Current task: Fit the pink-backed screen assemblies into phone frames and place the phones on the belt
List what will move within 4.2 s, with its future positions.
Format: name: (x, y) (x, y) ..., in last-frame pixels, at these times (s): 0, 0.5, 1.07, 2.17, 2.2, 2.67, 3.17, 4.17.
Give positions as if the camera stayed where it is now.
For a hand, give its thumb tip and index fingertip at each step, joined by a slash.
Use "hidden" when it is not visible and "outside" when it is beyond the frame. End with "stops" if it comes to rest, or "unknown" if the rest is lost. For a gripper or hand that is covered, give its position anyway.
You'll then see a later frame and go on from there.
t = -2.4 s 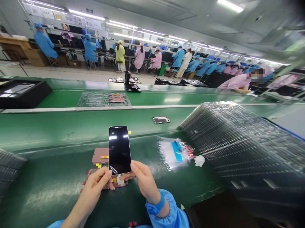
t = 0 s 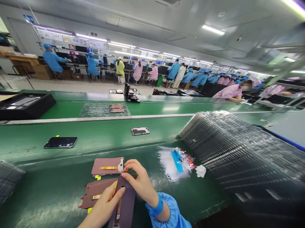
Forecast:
pink-backed screen assembly: (123, 201) (122, 199) (115, 200) hidden hidden (145, 159) (142, 157) (122, 183)
black and white phone frame: (140, 131) (140, 131) (140, 131) (140, 131) (140, 131) (116, 131) (102, 134) (108, 196)
left hand: (112, 190)/(115, 184) (110, 190)/(109, 190) (104, 179)/(104, 184) unknown
right hand: (109, 177)/(110, 175) (109, 197)/(103, 194) (106, 214)/(101, 212) (148, 154)/(140, 157) (146, 154)/(135, 161) (138, 151)/(122, 153) (135, 153)/(124, 153) (115, 214)/(108, 183)

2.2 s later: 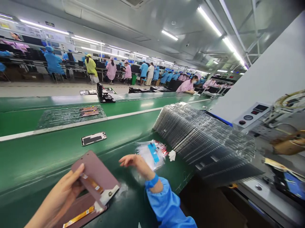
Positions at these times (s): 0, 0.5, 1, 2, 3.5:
pink-backed screen assembly: hidden (122, 160) (120, 157) (100, 193) (101, 205)
black and white phone frame: (93, 139) (90, 137) (73, 145) outside (60, 220)
right hand: (122, 155)/(113, 164) (116, 153)/(100, 158) (113, 155)/(102, 158) outside/(82, 200) outside/(74, 214)

